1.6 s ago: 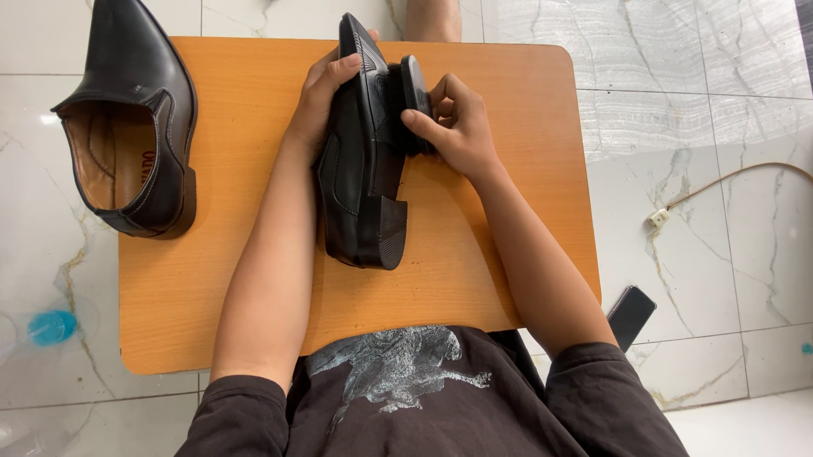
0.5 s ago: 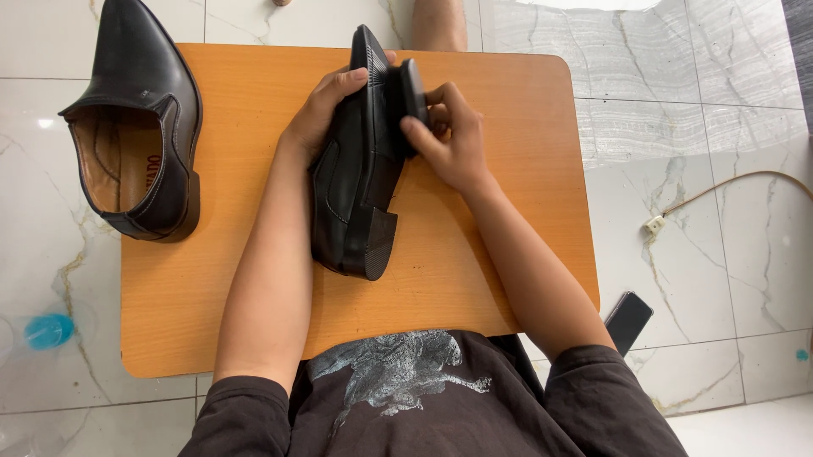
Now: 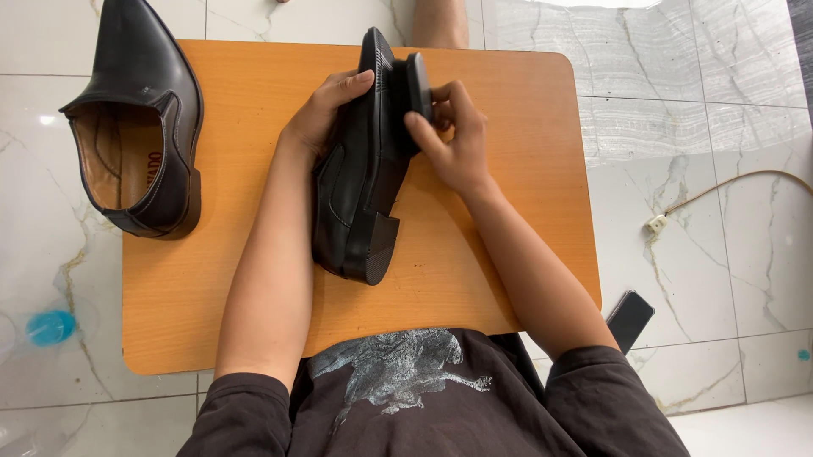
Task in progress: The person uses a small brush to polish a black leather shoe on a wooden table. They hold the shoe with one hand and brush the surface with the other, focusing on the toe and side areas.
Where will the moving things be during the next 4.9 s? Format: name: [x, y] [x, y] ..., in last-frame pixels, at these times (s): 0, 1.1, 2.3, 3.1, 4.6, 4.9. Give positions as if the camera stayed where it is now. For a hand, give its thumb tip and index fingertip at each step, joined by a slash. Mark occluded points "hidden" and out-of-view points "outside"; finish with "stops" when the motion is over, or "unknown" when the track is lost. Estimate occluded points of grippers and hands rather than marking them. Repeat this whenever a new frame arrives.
black leather shoe: [360, 165] [364, 179] [368, 192] [368, 193] [356, 155] [360, 155]
small black shoe brush: [410, 98] [415, 89] [418, 88] [418, 90] [396, 123] [408, 115]
left hand: [367, 72]/[393, 83] [374, 73]/[396, 99] [383, 93]/[402, 111] [381, 92]/[398, 110] [344, 36]/[380, 62] [333, 37]/[364, 50]
right hand: [408, 119]/[429, 106] [420, 102]/[427, 82] [424, 95]/[431, 70] [424, 98]/[425, 85] [393, 151]/[414, 104] [408, 148]/[414, 79]

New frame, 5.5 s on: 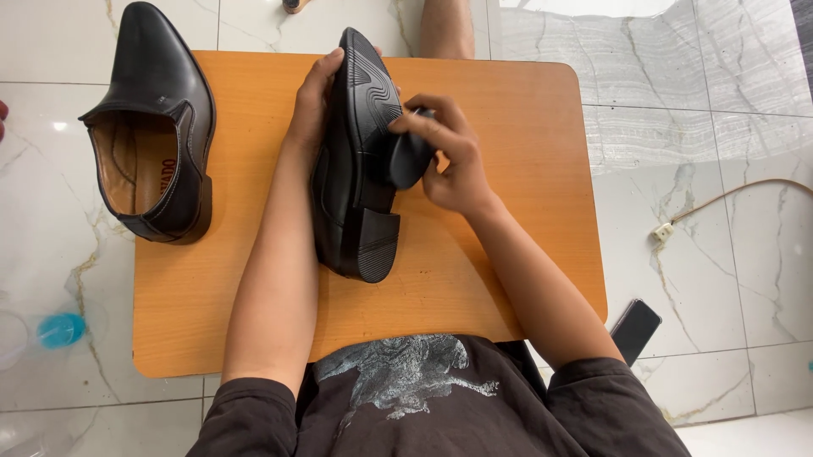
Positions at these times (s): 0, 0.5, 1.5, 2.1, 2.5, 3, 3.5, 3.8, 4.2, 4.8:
black leather shoe: [357, 163] [361, 175] [363, 180] [375, 198] [375, 198] [376, 207] [379, 208] stops
small black shoe brush: [408, 150] [422, 131] [409, 148] [434, 117] [435, 116] [443, 110] [439, 129] [445, 117] [449, 120] [448, 111]
left hand: [338, 49]/[379, 55] [362, 65]/[389, 71] [369, 69]/[397, 80] [391, 100]/[403, 129] [392, 106]/[407, 131] [395, 115]/[408, 145] [404, 117]/[415, 147] stops
right hand: [436, 158]/[395, 129] [441, 141]/[416, 104] [425, 134]/[416, 105] [443, 132]/[438, 85] [431, 126]/[434, 80] [446, 121]/[440, 73] [433, 114]/[442, 78] [446, 117]/[444, 77] [441, 107]/[444, 81] [454, 109]/[445, 78]

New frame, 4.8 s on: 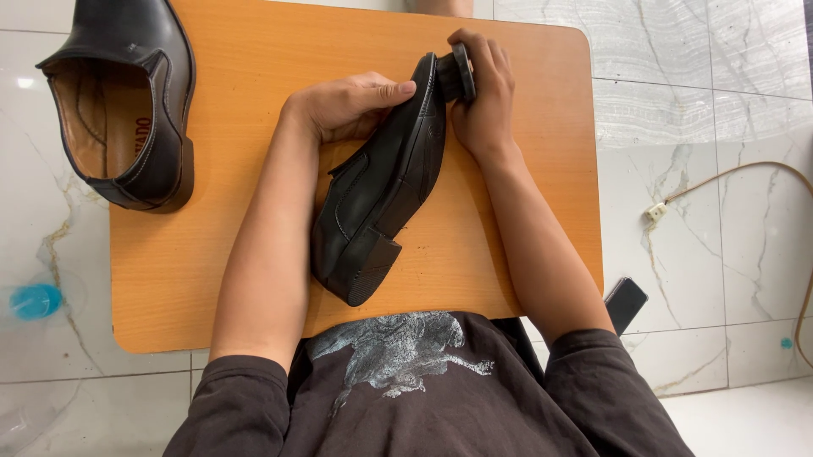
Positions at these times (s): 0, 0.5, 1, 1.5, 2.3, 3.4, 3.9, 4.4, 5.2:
black leather shoe: [381, 184] [383, 183] [383, 184] [384, 185] [379, 185] [378, 163] [360, 142] [358, 132] [360, 142]
small black shoe brush: [457, 75] [454, 95] [458, 68] [464, 63] [443, 113] [456, 114] [415, 124] [421, 99] [410, 119]
left hand: [411, 83]/[419, 119] [413, 84]/[419, 117] [410, 86]/[418, 117] [410, 88]/[418, 119] [411, 82]/[416, 113] [375, 56]/[395, 71] [353, 25]/[378, 43] [338, 15]/[374, 24] [378, 63]/[409, 47]
right hand: [463, 74]/[457, 37] [450, 73]/[453, 42] [464, 80]/[461, 33] [457, 65]/[459, 17] [429, 84]/[435, 46] [447, 91]/[453, 54] [420, 114]/[417, 74] [427, 114]/[433, 61] [419, 102]/[424, 65]

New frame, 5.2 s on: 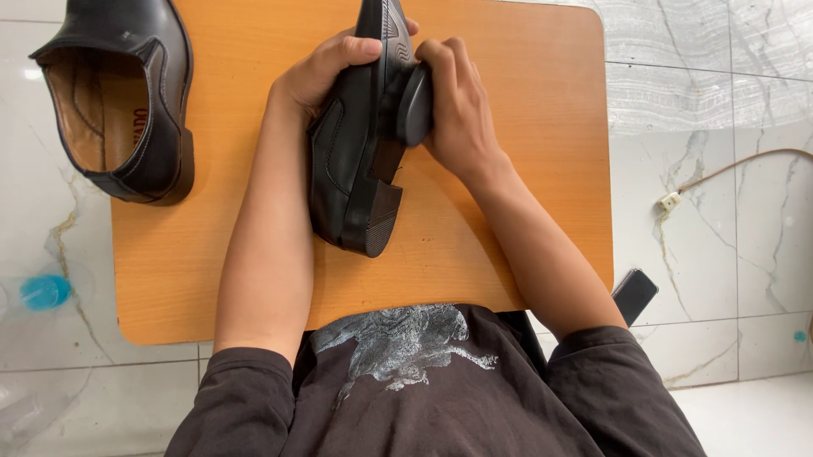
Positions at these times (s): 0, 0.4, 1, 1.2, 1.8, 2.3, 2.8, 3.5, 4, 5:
black leather shoe: [358, 129] [359, 130] [372, 145] [371, 141] [377, 154] [381, 159] [377, 158] [381, 163] [381, 162] [376, 157]
small black shoe brush: [410, 104] [411, 95] [439, 67] [432, 88] [446, 67] [462, 55] [447, 77] [456, 52] [458, 38] [445, 63]
left hand: [376, 45]/[409, 27] [373, 46]/[408, 26] [398, 72]/[412, 86] [397, 67]/[416, 82] [401, 86]/[416, 91] [414, 96]/[417, 101] [405, 90]/[416, 95] [413, 98]/[413, 101] [409, 92]/[412, 102] [399, 81]/[409, 94]
right hand: [420, 87]/[425, 47] [419, 93]/[430, 43] [441, 82]/[452, 30] [429, 75]/[442, 39] [457, 70]/[460, 27] [459, 61]/[471, 2] [436, 126]/[457, 3] [454, 88]/[461, 5] [439, 74]/[456, 1] [432, 115]/[448, 19]

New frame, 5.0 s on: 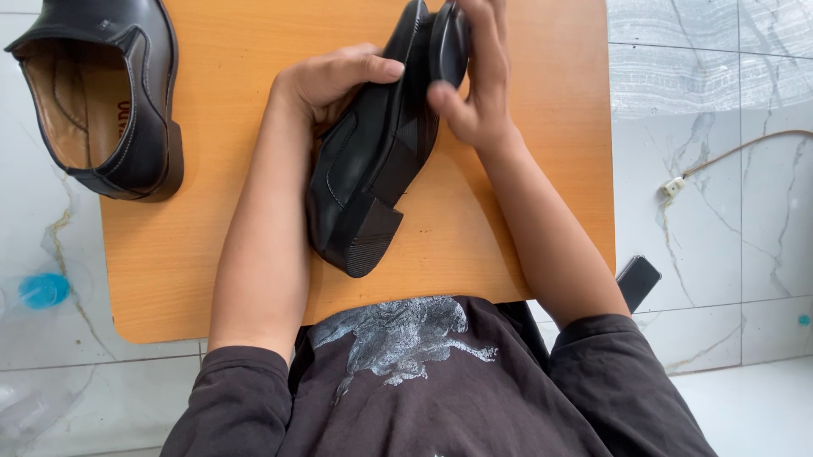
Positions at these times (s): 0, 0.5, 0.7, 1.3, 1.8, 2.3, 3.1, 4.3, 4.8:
black leather shoe: [373, 147] [374, 121] [368, 104] [365, 84] [369, 81] [365, 95] [358, 109] stops
small black shoe brush: [443, 48] [443, 47] [421, 74] [417, 84] [432, 52] [438, 37] [440, 36] [437, 38] [413, 74]
left hand: [396, 68]/[408, 81] [374, 25]/[401, 43] outside/[387, 9] outside outside/[352, 6] [357, 35]/[379, 1] [357, 49]/outside [357, 52]/[389, 21] [355, 50]/[389, 17]
right hand: [430, 104]/[447, 1] [430, 63]/[469, 26] [394, 134]/[442, 59] [405, 122]/[431, 65] [409, 82]/[453, 46] [409, 67]/[461, 8] [411, 69]/outside [419, 57]/outside [388, 127]/[428, 8]

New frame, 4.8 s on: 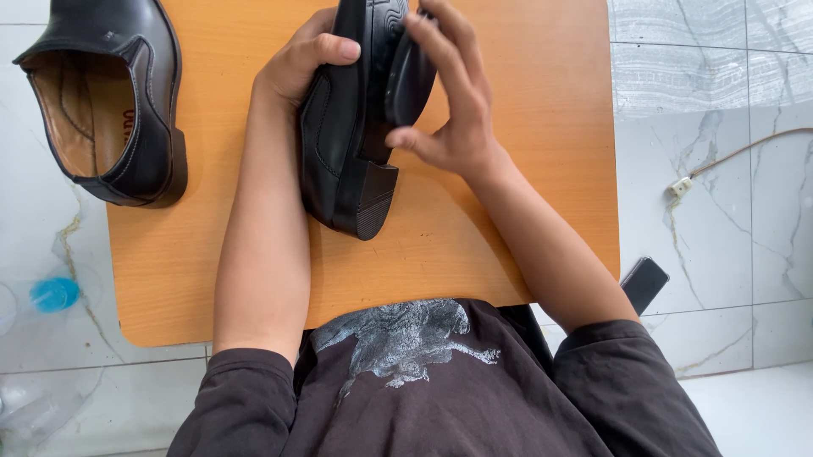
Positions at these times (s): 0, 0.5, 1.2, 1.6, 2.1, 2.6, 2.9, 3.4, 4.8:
small black shoe brush: [406, 76] [410, 63] [408, 69] [415, 68] [438, 51] [416, 81] [419, 76] [407, 91] [417, 66]
right hand: [383, 129]/[420, 10] [377, 133]/[414, 23] [383, 125]/[422, 13] [390, 122]/[421, 20] [402, 68]/[457, 18] [383, 114]/[440, 27] [383, 112]/[440, 27] [376, 133]/[426, 45] [403, 108]/[436, 11]

